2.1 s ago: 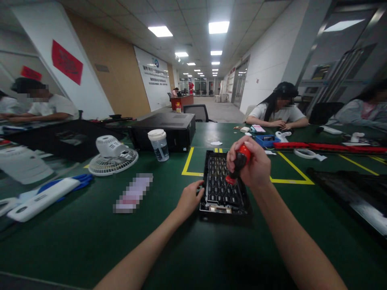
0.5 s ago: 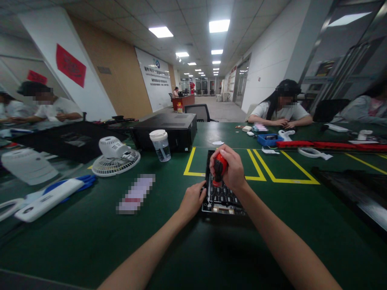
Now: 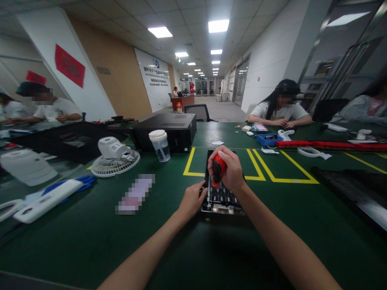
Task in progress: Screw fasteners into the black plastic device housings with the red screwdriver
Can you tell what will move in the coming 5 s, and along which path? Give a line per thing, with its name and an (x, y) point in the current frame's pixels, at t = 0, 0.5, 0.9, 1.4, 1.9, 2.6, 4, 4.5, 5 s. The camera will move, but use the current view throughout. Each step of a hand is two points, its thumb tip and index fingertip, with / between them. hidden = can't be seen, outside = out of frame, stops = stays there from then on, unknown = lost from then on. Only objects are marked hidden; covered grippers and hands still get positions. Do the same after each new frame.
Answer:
red and black screwdriver: (216, 177) (213, 181) (220, 175) (233, 170) (247, 166) (266, 173) (270, 172) (270, 172) (268, 177)
small black screw: hidden hidden hidden hidden hidden (220, 195) (216, 188) (216, 189) (218, 192)
left hand: (207, 188)/(208, 182) (208, 191)/(209, 184) (208, 190)/(208, 182) (220, 203)/(216, 189) (216, 192)/(218, 185) (217, 192)/(215, 189) (214, 188)/(213, 188) (215, 189)/(213, 189) (217, 192)/(216, 193)
right hand: (219, 152)/(215, 158) (216, 157)/(209, 166) (226, 149)/(221, 159) (250, 139)/(244, 150) (280, 131)/(271, 144) (325, 131)/(314, 153) (349, 131)/(334, 157) (354, 135)/(332, 161) (360, 146)/(331, 174)

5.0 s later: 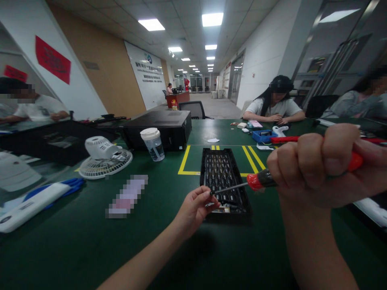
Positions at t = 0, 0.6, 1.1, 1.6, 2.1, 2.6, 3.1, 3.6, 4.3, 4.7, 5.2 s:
red and black screwdriver: (266, 179) (232, 178) (216, 181) (214, 181) (212, 184) stops
left hand: (211, 194)/(210, 194) (200, 186)/(200, 183) (200, 192)/(202, 184) stops
right hand: (381, 140)/(341, 175) (250, 142)/(245, 158) (219, 153)/(216, 165) (217, 154)/(213, 166) (214, 156)/(210, 169) (211, 159)/(208, 171) (214, 161)/(205, 169) (214, 162)/(206, 165) (212, 162)/(209, 162) stops

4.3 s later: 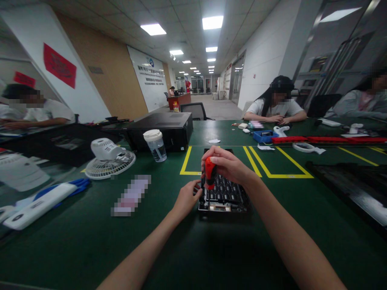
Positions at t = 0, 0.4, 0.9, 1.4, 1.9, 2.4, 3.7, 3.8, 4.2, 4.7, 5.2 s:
right hand: (211, 160)/(208, 160) (209, 159)/(208, 159) (208, 160)/(210, 160) (207, 159)/(211, 161) (206, 157)/(210, 161) (204, 157)/(212, 161) (206, 156)/(211, 156) (207, 155)/(207, 160) (204, 158)/(199, 156) (210, 155)/(204, 167) (210, 158)/(205, 164)

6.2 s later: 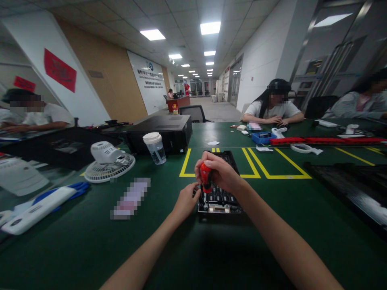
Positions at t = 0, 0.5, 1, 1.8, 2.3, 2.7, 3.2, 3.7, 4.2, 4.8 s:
right hand: (205, 163)/(204, 167) (204, 164)/(206, 166) (203, 165)/(206, 167) (204, 162)/(208, 165) (203, 162)/(210, 165) (202, 161)/(211, 164) (204, 159)/(214, 163) (206, 157)/(218, 161) (207, 156)/(220, 162) (204, 157)/(217, 165)

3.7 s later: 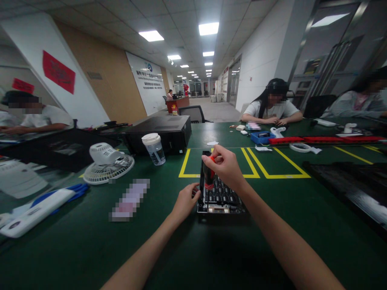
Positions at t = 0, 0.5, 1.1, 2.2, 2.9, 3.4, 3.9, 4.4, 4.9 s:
right hand: (203, 157)/(215, 162) (205, 156)/(217, 163) (201, 158)/(215, 165) (199, 161)/(205, 162) (204, 160)/(203, 169) (208, 160)/(203, 165) (208, 160)/(204, 163) (208, 161)/(206, 162) (209, 162)/(209, 162)

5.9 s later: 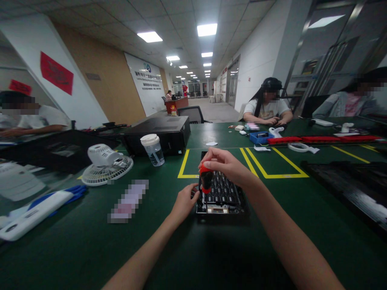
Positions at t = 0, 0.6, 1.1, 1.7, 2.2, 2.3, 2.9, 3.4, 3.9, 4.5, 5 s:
right hand: (205, 164)/(207, 164) (204, 165)/(209, 165) (204, 163)/(211, 165) (205, 161)/(214, 164) (207, 158)/(218, 162) (208, 158)/(218, 162) (207, 158)/(217, 163) (202, 160)/(209, 161) (202, 165)/(201, 166) (206, 161)/(200, 167) (205, 163)/(199, 169)

